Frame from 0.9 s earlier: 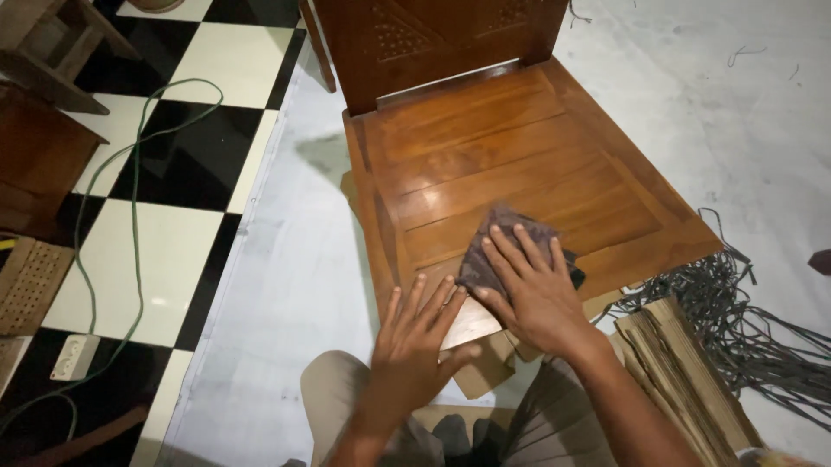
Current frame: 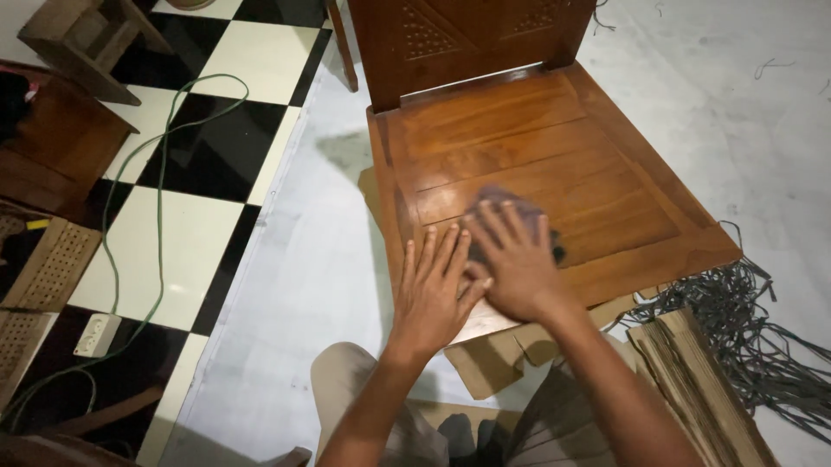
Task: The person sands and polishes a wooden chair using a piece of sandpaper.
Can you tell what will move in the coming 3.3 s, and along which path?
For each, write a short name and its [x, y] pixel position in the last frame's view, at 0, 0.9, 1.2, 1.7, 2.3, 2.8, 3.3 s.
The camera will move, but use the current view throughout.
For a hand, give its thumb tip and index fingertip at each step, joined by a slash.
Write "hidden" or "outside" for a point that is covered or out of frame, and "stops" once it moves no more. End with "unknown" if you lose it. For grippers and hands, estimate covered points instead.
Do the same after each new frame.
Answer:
purple-gray folded sanding cloth: [510, 230] [510, 207] [531, 214] [562, 212] [571, 229] [625, 229] [701, 212]
left hand: [488, 283]/[462, 232] [489, 286]/[458, 233] [488, 289]/[462, 238] [488, 287]/[463, 237] [484, 289]/[462, 239] [501, 320]/[488, 258] [469, 318]/[451, 271]
right hand: [470, 261]/[476, 213] [476, 232]/[491, 187] [494, 235]/[517, 190] [529, 232]/[551, 186] [544, 260]/[557, 211] [598, 259]/[615, 216] [690, 212]/[711, 213]

